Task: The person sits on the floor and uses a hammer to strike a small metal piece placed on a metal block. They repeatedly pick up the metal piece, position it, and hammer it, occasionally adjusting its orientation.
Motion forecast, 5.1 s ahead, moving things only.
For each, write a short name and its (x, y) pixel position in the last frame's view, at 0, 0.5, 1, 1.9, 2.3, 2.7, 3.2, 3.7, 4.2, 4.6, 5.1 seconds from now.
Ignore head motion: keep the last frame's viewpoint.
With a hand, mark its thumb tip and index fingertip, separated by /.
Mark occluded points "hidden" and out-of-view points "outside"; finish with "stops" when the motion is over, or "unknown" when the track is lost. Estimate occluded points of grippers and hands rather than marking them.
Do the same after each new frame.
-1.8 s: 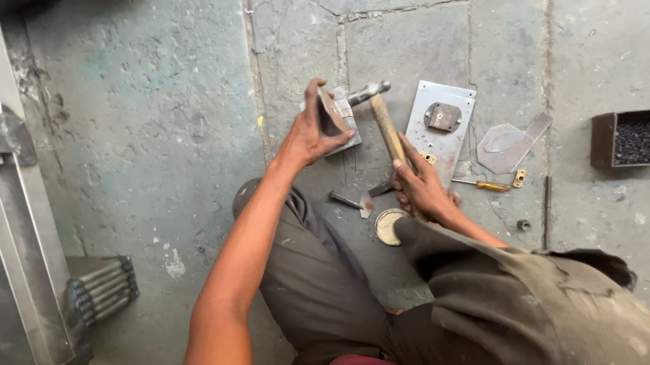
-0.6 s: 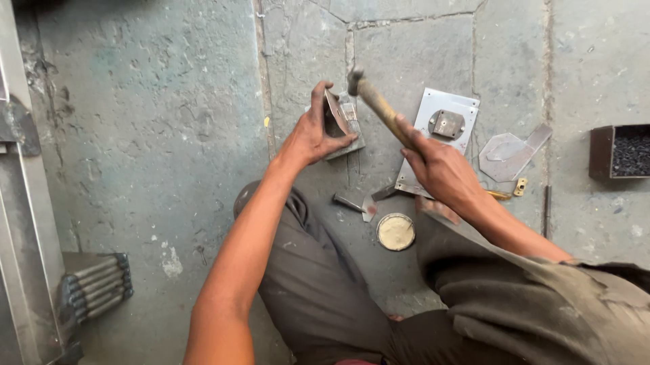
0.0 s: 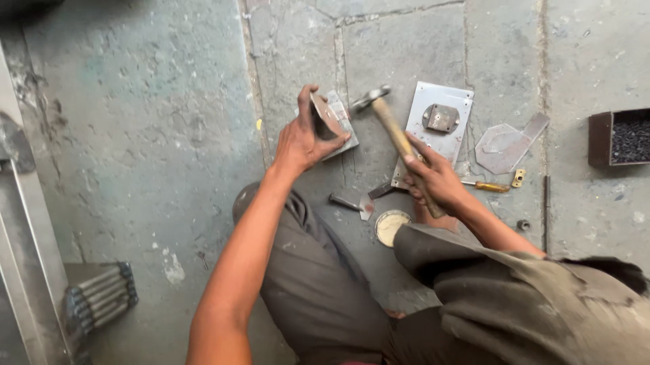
ball-peen hammer with wooden handle: (394, 132) (390, 132) (509, 85) (422, 97) (384, 122) (380, 127) (415, 90) (387, 122) (400, 118) (405, 115) (503, 73)
octagonal metal piece with bent tab: (326, 117) (320, 121) (334, 139) (324, 122) (322, 115) (320, 118) (320, 112) (323, 111) (322, 111) (315, 123) (325, 137)
left hand: (347, 139)/(310, 83) (345, 144)/(296, 100) (328, 148)/(289, 144) (307, 109)/(303, 116) (305, 97)/(304, 102) (303, 95)/(296, 91) (306, 93)/(298, 89) (308, 93)/(301, 88) (303, 98)/(299, 99) (298, 102)/(292, 106) (305, 135)/(295, 148)
right hand: (407, 160)/(405, 133) (409, 167)/(407, 136) (510, 114)/(525, 89) (423, 147)/(440, 118) (393, 162)/(399, 123) (389, 163)/(394, 125) (404, 144)/(422, 106) (391, 147)/(399, 108) (393, 157)/(396, 124) (413, 146)/(416, 115) (523, 102)/(532, 83)

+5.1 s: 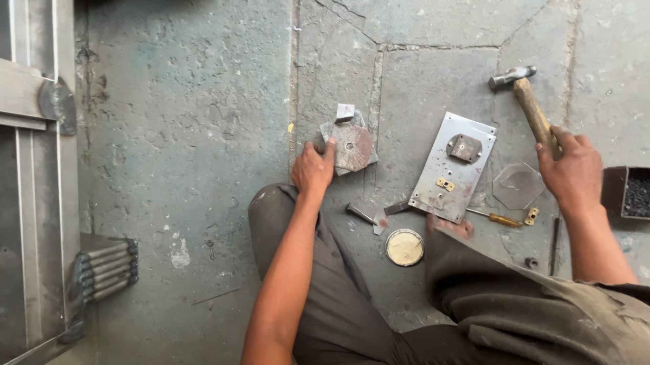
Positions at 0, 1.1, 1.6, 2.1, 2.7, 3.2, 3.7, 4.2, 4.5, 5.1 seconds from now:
ball-peen hammer with wooden handle: (535, 114) (544, 129) stops
octagonal metal piece with bent tab: (350, 146) (452, 185) (448, 185) (449, 182) (465, 153) (406, 124) (345, 100) (291, 121) (286, 124) (320, 104)
rectangular metal block: (348, 145) (348, 145) (348, 145) (348, 145) (355, 134) (428, 128) (409, 132) (390, 136) (391, 123) (420, 118)
left hand: (332, 140)/(319, 151) (445, 180)/(422, 170) (440, 176)/(424, 172) (422, 165)/(411, 156) (379, 140)/(332, 118) (432, 147)/(397, 82) (356, 118)/(320, 76) (296, 128)/(265, 111) (289, 132)/(260, 115) (331, 120)/(291, 84)
right hand: (545, 144)/(556, 129) (473, 191)/(493, 178) (470, 184)/(480, 182) (473, 169)/(478, 145) (511, 144)/(517, 137) (444, 112)/(437, 114) (414, 169)/(385, 115) (384, 170)/(364, 125) (389, 158)/(378, 133) (426, 160)/(404, 111)

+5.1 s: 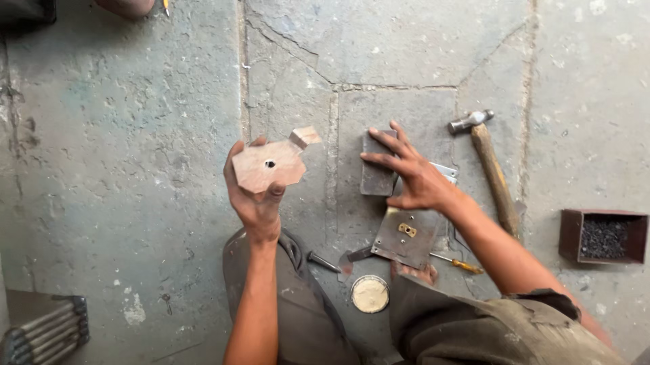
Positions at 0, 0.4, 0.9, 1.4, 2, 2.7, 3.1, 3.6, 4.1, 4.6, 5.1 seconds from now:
ball-peen hammer with wooden handle: (492, 168) (494, 167) (485, 183) (508, 180) (450, 160) (449, 177) (450, 169) (486, 168) (433, 164) (424, 166) (419, 167)
octagonal metal piece with bent tab: (270, 164) (385, 158) (391, 141) (387, 143) (383, 135) (385, 140) (384, 137) (378, 133) (366, 136) (361, 130) (360, 140)
left hand: (281, 185)/(239, 143) (408, 190)/(385, 121) (408, 169)/(392, 100) (401, 166)/(390, 100) (398, 168)/(389, 99) (396, 167)/(386, 99) (399, 165)/(388, 96) (391, 162)/(381, 97) (384, 156)/(368, 96) (379, 151)/(360, 93) (378, 158)/(360, 99)
right hand: (389, 203)/(362, 158) (479, 184)/(516, 161) (465, 219)/(486, 192) (473, 226)/(515, 194) (447, 214)/(465, 176) (450, 215)/(456, 181) (449, 211)/(461, 170) (465, 204)/(496, 170) (432, 185)/(439, 154) (425, 191)/(431, 162) (423, 206)/(427, 170)

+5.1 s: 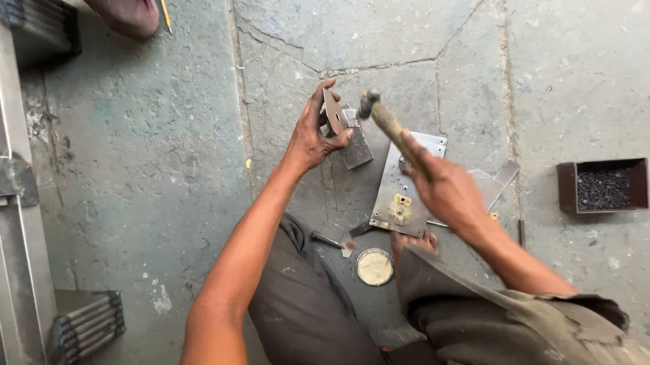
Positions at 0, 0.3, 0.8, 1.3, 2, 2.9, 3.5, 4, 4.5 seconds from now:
ball-peen hammer with wooden handle: (396, 134) (388, 128) (418, 115) (396, 138) (440, 157) (501, 145) stops
octagonal metal piece with bent tab: (336, 116) (332, 107) (337, 121) (332, 118) (328, 140) (413, 182) (419, 195) stops
rectangular steel lock plate: (406, 185) (406, 185) (406, 185) (406, 185) (406, 185) (406, 185) (430, 171) stops
left hand: (356, 131)/(330, 75) (354, 132)/(329, 77) (357, 140)/(329, 84) (356, 139)/(321, 88) (360, 167)/(295, 133) (399, 186)/(394, 185) (409, 197)/(387, 184) (406, 184)/(388, 187) (403, 187)/(390, 187)
right hand: (407, 173)/(405, 136) (410, 170)/(403, 131) (424, 159)/(433, 118) (398, 164)/(401, 127) (442, 177)/(449, 140) (464, 171)/(450, 168) (441, 193)/(453, 181) (436, 196)/(453, 180) (435, 188)/(453, 180)

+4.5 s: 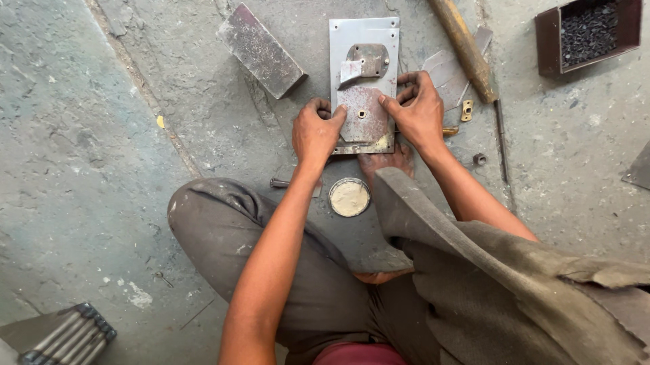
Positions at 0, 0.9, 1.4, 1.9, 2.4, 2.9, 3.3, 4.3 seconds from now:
rectangular steel lock plate: (364, 87) (363, 88) (364, 86) (357, 86) (347, 93) (343, 99) (356, 99) (363, 95)
right hand: (382, 99)/(402, 83) (386, 109)/(400, 84) (383, 104)/(399, 82) (371, 82)/(372, 58) (370, 84)/(389, 78) (366, 81)/(385, 64) (384, 99)/(401, 96) (391, 87)/(394, 93)

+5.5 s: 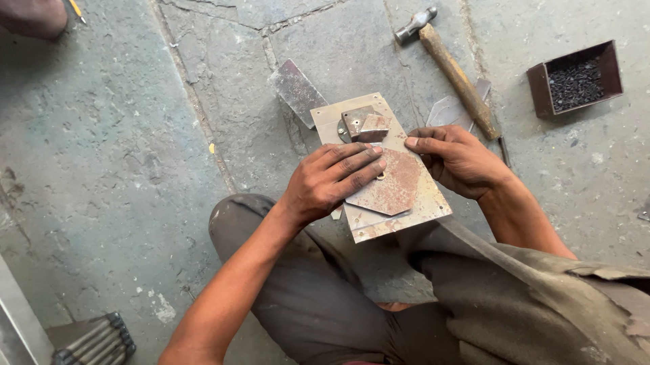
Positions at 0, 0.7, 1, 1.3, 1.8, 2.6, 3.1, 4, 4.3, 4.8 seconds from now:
octagonal metal piece with bent tab: (383, 177) (328, 188) (315, 191) (310, 196) (320, 194) (350, 199) (350, 204) (362, 226) (362, 224) hidden
rectangular steel lock plate: (379, 164) (327, 188) (315, 190) (312, 196) (321, 194) (346, 194) (349, 199) (359, 208) (360, 208) (347, 166)
round tin of pale paste: (364, 226) (364, 226) (364, 226) (368, 239) (411, 94) (387, 98) stops
small thin applicator stick: hidden hidden hidden hidden hidden (426, 92) (413, 91) (347, 130) (348, 129) (375, 129)
left hand: (365, 179)/(381, 163) (316, 194)/(320, 176) (301, 198)/(307, 180) (291, 202)/(301, 181) (301, 200)/(311, 178) (332, 203)/(344, 186) (335, 208)/(346, 191) (352, 224)/(363, 209) (352, 222)/(362, 205) (346, 169)/(348, 163)
right hand: (413, 138)/(397, 145) (360, 212)/(362, 185) (355, 219)/(354, 189) (358, 221)/(352, 189) (419, 118)/(422, 66) (433, 95)/(431, 91) (420, 100)/(417, 97) (356, 125)/(345, 133) (357, 126)/(347, 133) (394, 127)/(391, 122)

